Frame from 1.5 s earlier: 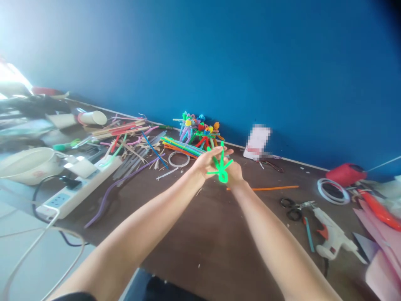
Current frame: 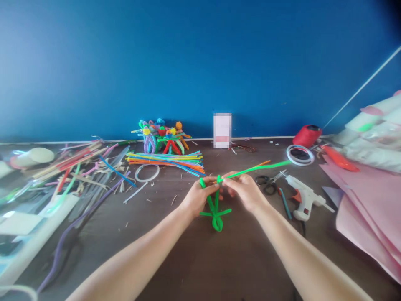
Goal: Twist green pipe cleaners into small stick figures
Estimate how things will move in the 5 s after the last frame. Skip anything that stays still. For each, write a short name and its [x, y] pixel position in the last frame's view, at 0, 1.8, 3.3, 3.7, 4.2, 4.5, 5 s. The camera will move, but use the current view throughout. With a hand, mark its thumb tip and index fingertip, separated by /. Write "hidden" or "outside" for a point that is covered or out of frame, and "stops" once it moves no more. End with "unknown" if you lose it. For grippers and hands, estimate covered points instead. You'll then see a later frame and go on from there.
green pipe cleaner stick figure: [215, 213] [205, 216] [203, 222] [208, 218] stops
long green pipe cleaner: [256, 168] [276, 193] [234, 224] [246, 221] [255, 228] [260, 238] [261, 242]
white hot glue gun: [305, 196] [304, 200] hidden [302, 187] stops
left hand: [221, 183]/[221, 180] [210, 181]/[211, 185] [216, 187]/[217, 191] [217, 184]/[218, 186] [221, 186]/[221, 188] stops
right hand: [223, 179]/[222, 180] [300, 210]/[302, 208] unknown

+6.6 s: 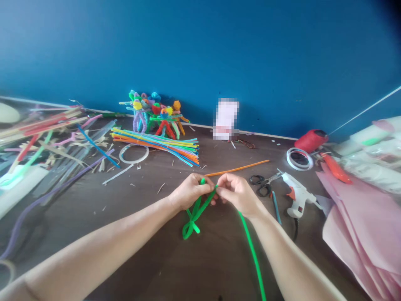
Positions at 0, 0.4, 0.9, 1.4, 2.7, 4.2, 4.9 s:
green pipe cleaner stick figure: [193, 217] [186, 215] [188, 212] [183, 213] [183, 207] [192, 166] [183, 161]
long green pipe cleaner: [251, 244] [249, 238] [248, 236] [246, 236] [246, 239] [250, 248] [252, 242]
left hand: [217, 187]/[215, 191] [215, 190]/[213, 194] [216, 187]/[214, 188] [211, 195]/[213, 197] [199, 176]/[214, 184] [211, 185]/[210, 183] [206, 175]/[202, 175]
right hand: [215, 189]/[219, 189] [214, 192]/[219, 192] [215, 189]/[219, 190] [213, 195]/[217, 196] [216, 196]/[220, 197] [218, 188]/[214, 193] [221, 187]/[220, 187]

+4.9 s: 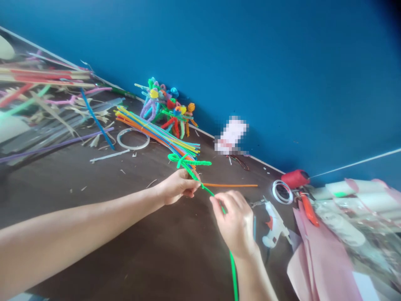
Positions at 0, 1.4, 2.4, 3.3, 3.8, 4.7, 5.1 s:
green pipe cleaner stick figure: [185, 164] [188, 169] [190, 171] [188, 171] stops
long green pipe cleaner: [232, 263] [225, 171] [202, 117] [137, 187] [139, 237] [152, 234] [180, 201]
left hand: [203, 184]/[198, 183] [205, 196]/[202, 190] [204, 197]/[203, 195] [205, 194]/[200, 192] [209, 193]/[203, 191] [211, 196]/[206, 193] [213, 195]/[210, 193]
right hand: [214, 200]/[213, 200] [206, 196]/[208, 199] [206, 198]/[204, 200] [204, 198]/[202, 201] [203, 198]/[207, 195] [213, 199]/[209, 200] [220, 203]/[215, 198]

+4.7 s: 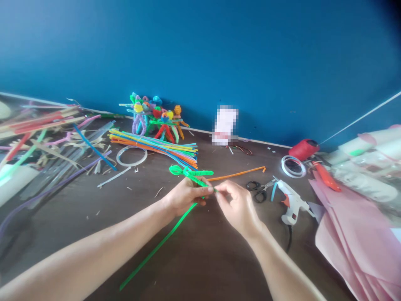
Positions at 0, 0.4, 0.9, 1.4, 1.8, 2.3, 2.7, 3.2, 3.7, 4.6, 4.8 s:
green pipe cleaner stick figure: [189, 174] [185, 174] [181, 174] [187, 170] [189, 170] [187, 171] [188, 170] [185, 171] [186, 170] [181, 179] [180, 180]
long green pipe cleaner: [166, 239] [184, 201] [205, 159] [202, 158] [208, 149] [196, 140] [150, 206] [169, 234] [168, 234] [163, 237] [161, 240]
right hand: [219, 192]/[215, 194] [225, 193]/[218, 190] [224, 195]/[218, 191] [214, 195]/[216, 191] [216, 195]/[222, 189] [214, 191]/[215, 189] [217, 191]/[211, 192] [214, 191]/[212, 191] stops

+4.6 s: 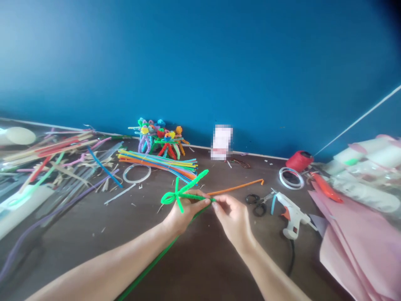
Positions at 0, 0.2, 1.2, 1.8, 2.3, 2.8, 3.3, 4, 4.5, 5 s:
green pipe cleaner stick figure: [181, 194] [181, 194] [181, 189] [188, 189] [201, 176] [189, 181] [194, 180] [199, 176] [207, 176] [193, 183]
long green pipe cleaner: [164, 252] [162, 255] [163, 251] [165, 244] [173, 212] [228, 140] [257, 150] [225, 147] [150, 247] [193, 264]
left hand: [210, 200]/[208, 199] [211, 200]/[208, 200] [205, 194]/[204, 196] [212, 204]/[211, 201] [220, 210]/[226, 211] [222, 198]/[224, 203] [215, 197]/[219, 207] [212, 194]/[211, 202] [210, 195]/[212, 198] [213, 205]/[214, 199]
right hand: [215, 203]/[212, 202] [216, 204]/[213, 204] [211, 202]/[211, 198] [214, 205]/[217, 212] [231, 205]/[229, 206] [222, 206]/[220, 214] [215, 204]/[219, 209] [216, 199]/[221, 210] [213, 203]/[219, 209] [214, 201]/[217, 210]

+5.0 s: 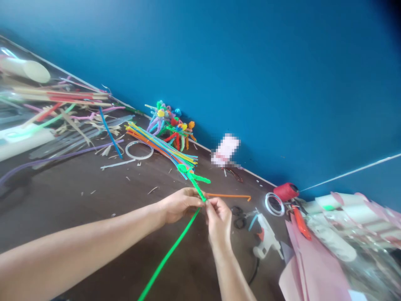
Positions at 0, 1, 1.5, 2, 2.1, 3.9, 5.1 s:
green pipe cleaner stick figure: [192, 178] [216, 171] [210, 170] [205, 172] [205, 171] [191, 198] [191, 198]
long green pipe cleaner: [171, 251] [201, 196] [229, 183] [228, 179] [247, 175] [209, 173] [192, 165]
left hand: [206, 204]/[207, 199] [220, 202]/[219, 203] [222, 197]/[221, 184] [214, 193]/[215, 185] [213, 194]/[214, 188] [216, 207]/[220, 201] [199, 204]/[199, 202]
right hand: [206, 200]/[206, 209] [221, 206]/[220, 213] [222, 207]/[220, 210] [215, 199]/[215, 208] [215, 199]/[214, 207] [218, 198]/[216, 192] [214, 202]/[211, 191]

